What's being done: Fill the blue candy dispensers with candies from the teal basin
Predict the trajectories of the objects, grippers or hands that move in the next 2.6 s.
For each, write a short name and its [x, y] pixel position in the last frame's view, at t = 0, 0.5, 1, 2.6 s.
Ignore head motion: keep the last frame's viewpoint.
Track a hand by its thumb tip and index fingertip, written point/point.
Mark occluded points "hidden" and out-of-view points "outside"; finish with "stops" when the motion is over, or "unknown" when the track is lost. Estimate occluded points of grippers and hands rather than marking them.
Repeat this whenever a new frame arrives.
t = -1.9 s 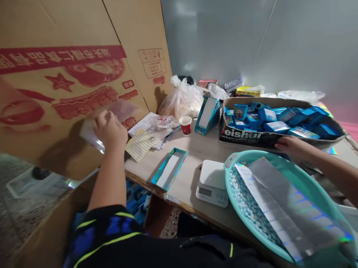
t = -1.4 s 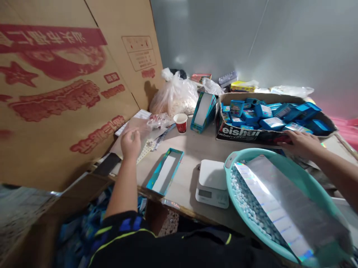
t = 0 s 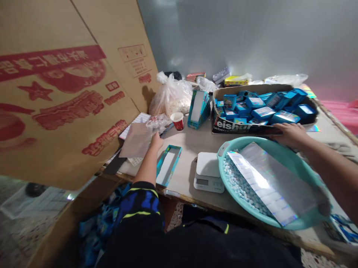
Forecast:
cardboard box of blue dispensers: [262, 110] [250, 109] [251, 106] [246, 95]
right hand: [267, 135]/[269, 128] [293, 107]/[308, 103] [303, 121]/[307, 117] [302, 156]/[300, 157]

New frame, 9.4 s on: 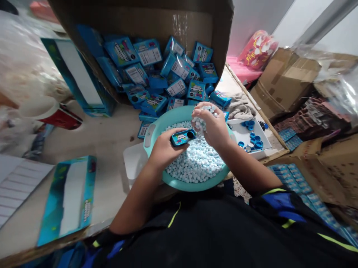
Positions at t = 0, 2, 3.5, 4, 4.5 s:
blue candy dispenser: [182, 138] [193, 143] [182, 137] [184, 137] [186, 137]
left hand: [190, 145]/[189, 131] [199, 157]/[201, 142] [186, 144]/[180, 133] [185, 145]/[178, 134] [134, 174]/[130, 169]
right hand: [194, 111]/[196, 112] [171, 151]/[171, 143] [195, 127]/[191, 128] [188, 175]/[187, 159] [196, 158]/[194, 153]

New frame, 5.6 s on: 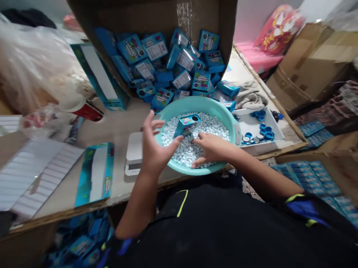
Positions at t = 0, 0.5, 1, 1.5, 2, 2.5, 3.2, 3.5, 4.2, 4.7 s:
blue candy dispenser: [187, 124] [184, 125] [191, 131] [190, 128] [186, 129] [186, 128] [180, 128] [180, 131] [182, 129] [183, 130]
handful of pale blue candies: hidden [203, 142] [200, 116] [204, 118] [197, 121] [198, 120] [202, 123] hidden hidden hidden
left hand: [178, 140]/[159, 116] [187, 133]/[184, 123] [194, 138]/[191, 126] [194, 137]/[195, 121] [193, 135]/[186, 118] [192, 134]/[186, 120] [187, 132]/[182, 119] [188, 133]/[184, 121] stops
right hand: [192, 164]/[194, 145] [195, 149]/[196, 146] [199, 97]/[203, 105] [203, 99]/[200, 108] [203, 98]/[198, 118] [200, 109]/[194, 116] [193, 119]/[188, 121] [192, 121]/[184, 123] [191, 124]/[184, 115] [196, 123]/[187, 113]

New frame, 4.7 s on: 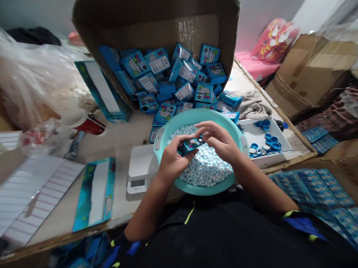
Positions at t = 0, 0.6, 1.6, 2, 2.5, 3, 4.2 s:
blue candy dispenser: [190, 145] [131, 155] [145, 161] stops
left hand: [196, 150]/[192, 137] [142, 160]/[117, 150] [101, 154]/[124, 149] [96, 140]/[119, 145] [75, 149]/[112, 149] [146, 168]/[140, 148] [93, 144]/[108, 142]
right hand: [204, 140]/[195, 130] [197, 156]/[195, 153] [200, 152]/[198, 152] [194, 160]/[192, 148] [188, 174]/[187, 165] [180, 160]/[184, 161] unknown

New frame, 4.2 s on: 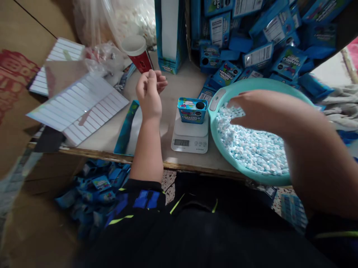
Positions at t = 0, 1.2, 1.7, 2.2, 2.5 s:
left hand: [150, 66]/[159, 75] [163, 75]/[163, 80] [166, 77]/[166, 81] [173, 81]/[171, 86] [193, 104]/[190, 95]

